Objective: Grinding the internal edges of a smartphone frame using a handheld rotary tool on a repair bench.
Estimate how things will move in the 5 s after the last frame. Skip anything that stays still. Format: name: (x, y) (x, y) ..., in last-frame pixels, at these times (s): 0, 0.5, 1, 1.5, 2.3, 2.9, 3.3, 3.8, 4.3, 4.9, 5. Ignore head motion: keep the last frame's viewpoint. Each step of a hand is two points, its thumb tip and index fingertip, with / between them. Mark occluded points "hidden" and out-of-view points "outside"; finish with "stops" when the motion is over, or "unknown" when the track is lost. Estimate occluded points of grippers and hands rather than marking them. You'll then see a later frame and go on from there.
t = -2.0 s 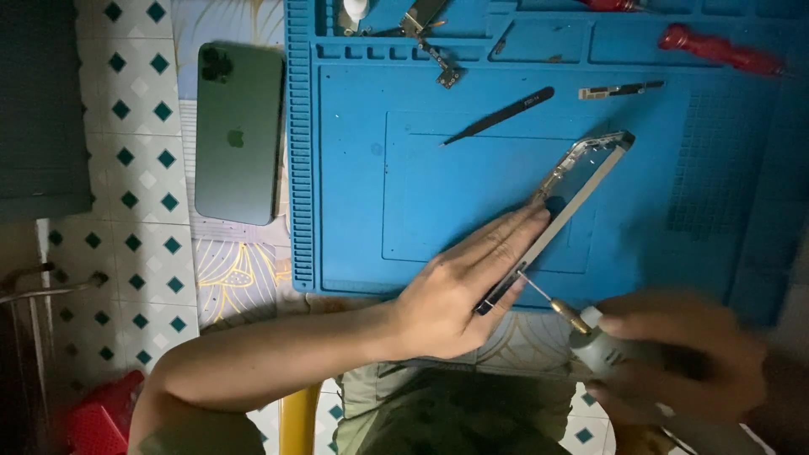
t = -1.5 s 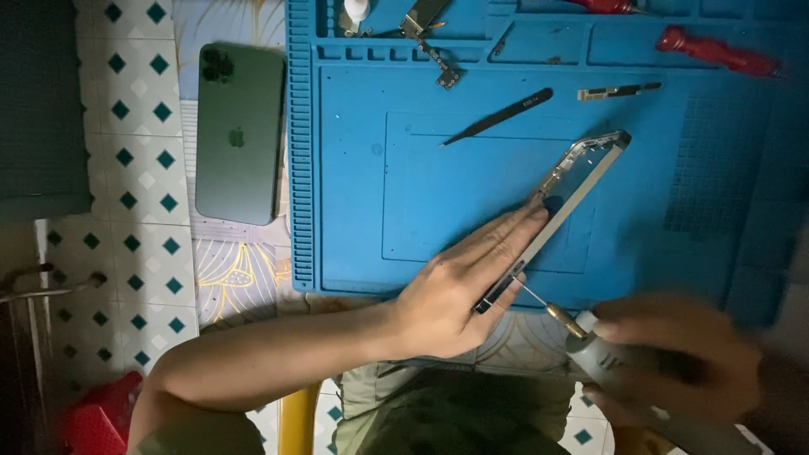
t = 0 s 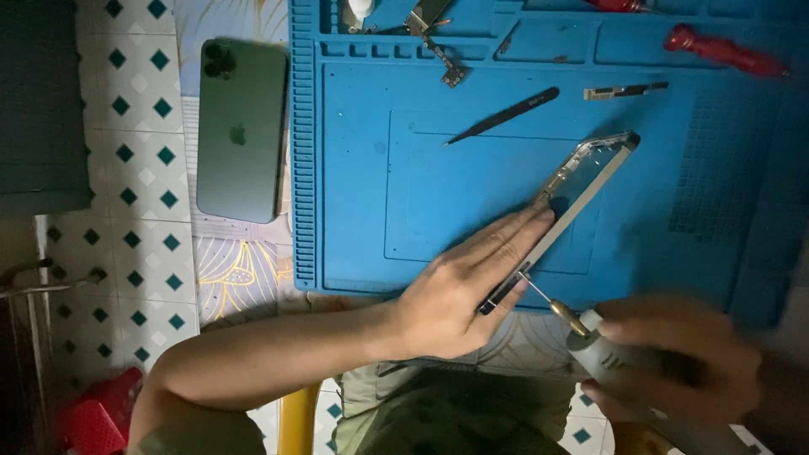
gray handheld rotary tool: (622, 374) (621, 377) (623, 376) (624, 376) (626, 378) (626, 376) (633, 366) (642, 359) (644, 342) (642, 350) (647, 353)
left hand: (527, 280)/(542, 218) (527, 281)/(543, 219) (527, 282)/(543, 221) (529, 281)/(545, 220) (525, 280)/(544, 220) (526, 284)/(547, 219) (527, 280)/(545, 216) (526, 280)/(542, 223) (516, 269)/(538, 216) stops
right hand: (587, 389)/(596, 363) (606, 393)/(610, 326) (621, 380)/(613, 327) (594, 392)/(610, 332) (622, 386)/(617, 324) (605, 391)/(612, 327) (593, 375)/(614, 360) (605, 362)/(635, 340) (590, 342)/(617, 316) (607, 350)/(625, 325) (594, 351)/(624, 334)

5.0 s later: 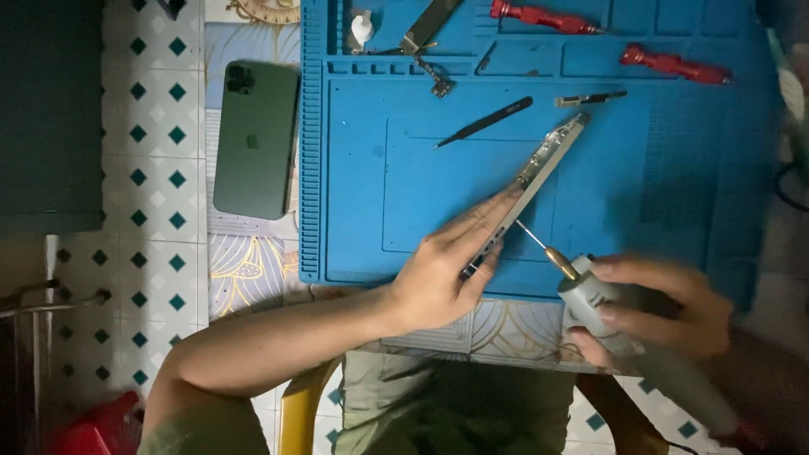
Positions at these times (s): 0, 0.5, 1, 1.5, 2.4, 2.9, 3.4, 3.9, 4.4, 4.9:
gray handheld rotary tool: (622, 331) (610, 343) (613, 340) (613, 340) (614, 343) (637, 349) (609, 348) (614, 340) (609, 345) (606, 348)
right hand: (576, 335)/(599, 313) (565, 346)/(583, 325) (567, 342)/(590, 323) (565, 345)/(592, 328) (579, 353)/(596, 324) (637, 343)/(624, 291) (566, 353)/(589, 334) (570, 347)/(593, 322) (564, 354)/(589, 329) (569, 360)/(588, 332)

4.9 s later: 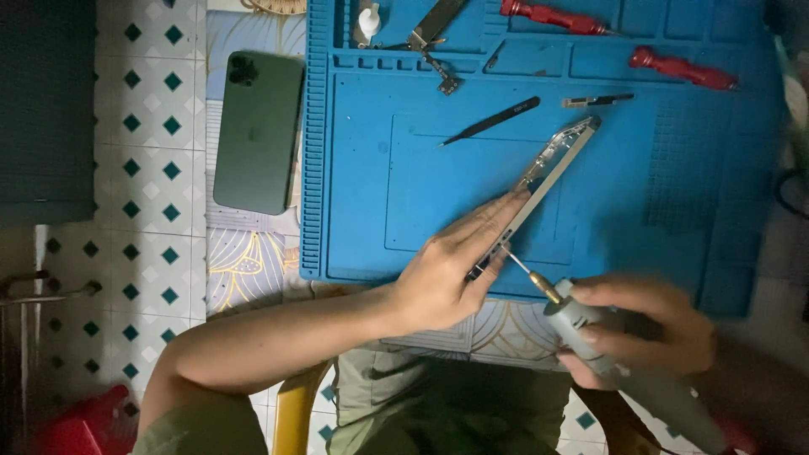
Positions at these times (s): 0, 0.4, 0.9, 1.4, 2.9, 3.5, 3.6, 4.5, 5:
right hand: (569, 361)/(589, 334) (565, 354)/(589, 331) (569, 350)/(598, 325) (564, 352)/(591, 329) (564, 353)/(592, 333) (578, 353)/(593, 324) (562, 357)/(586, 334) (570, 348)/(595, 329) (568, 344)/(595, 324)

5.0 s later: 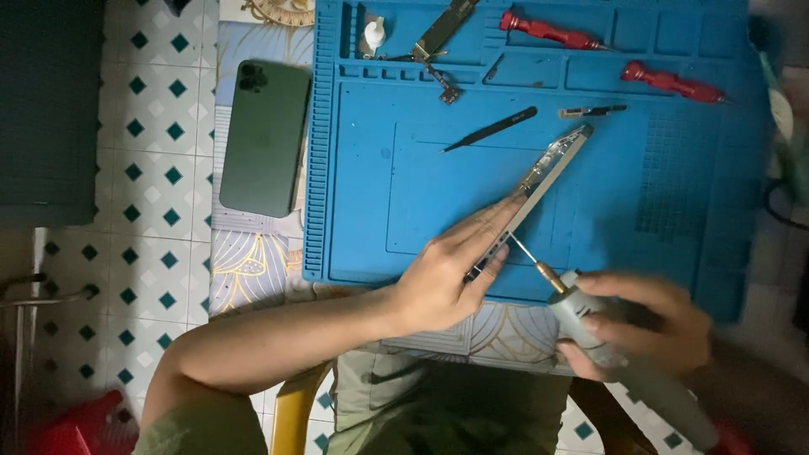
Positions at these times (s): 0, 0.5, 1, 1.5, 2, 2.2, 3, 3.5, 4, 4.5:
right hand: (564, 345)/(590, 324) (568, 362)/(586, 337) (568, 349)/(592, 322) (568, 358)/(590, 329) (566, 363)/(587, 336) (566, 347)/(591, 325) (562, 355)/(588, 334) (568, 361)/(590, 331) (561, 346)/(589, 326) (565, 363)/(586, 338)

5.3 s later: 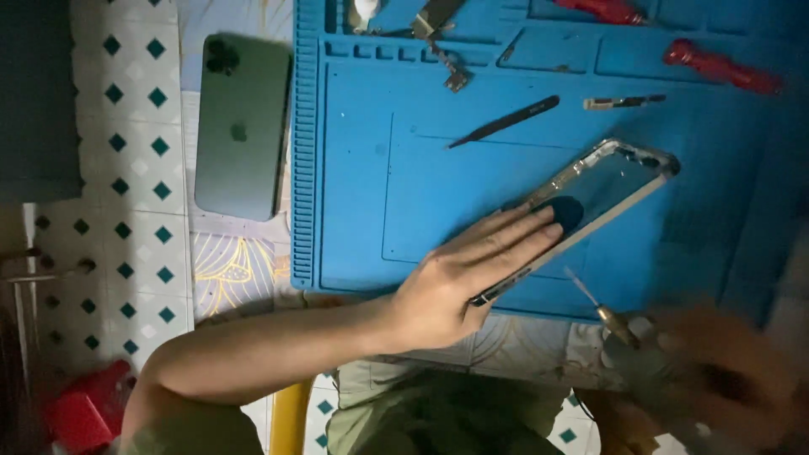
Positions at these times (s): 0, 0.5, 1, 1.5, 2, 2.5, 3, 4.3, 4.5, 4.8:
silver smartphone frame: (569, 217) (549, 217) stops
gray handheld rotary tool: (657, 383) (647, 370) (644, 368) (626, 373) (623, 371) (611, 390) (618, 381) (608, 381) (632, 394) (617, 383)
left hand: (485, 271)/(547, 230) (516, 276)/(534, 225) (505, 276)/(536, 227) stops
right hand: (692, 393)/(664, 334) (598, 371)/(633, 349) (584, 357)/(628, 353) (580, 373)/(609, 357) (579, 376)/(605, 354) (565, 387)/(587, 372) (578, 382)/(600, 362) (564, 386)/(590, 364) (588, 393)/(616, 339) (575, 391)/(598, 373)

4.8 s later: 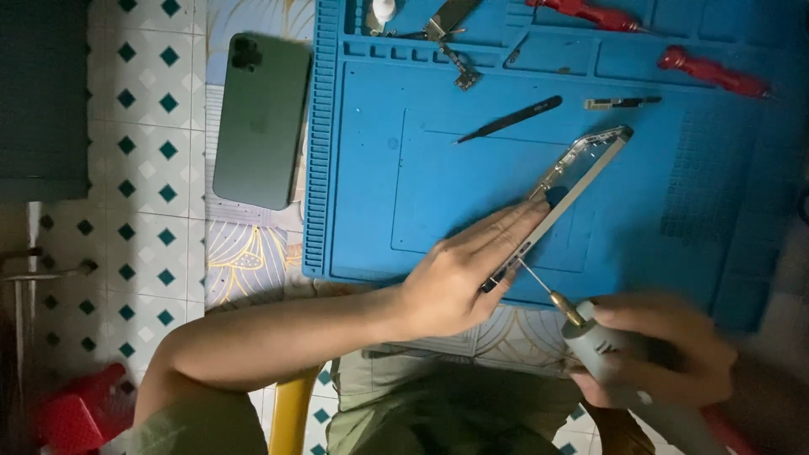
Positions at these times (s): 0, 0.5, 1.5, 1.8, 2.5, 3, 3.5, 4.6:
gray handheld rotary tool: (621, 372) (616, 378) (620, 373) (622, 372) (621, 374) (614, 370) (621, 375) (609, 387)

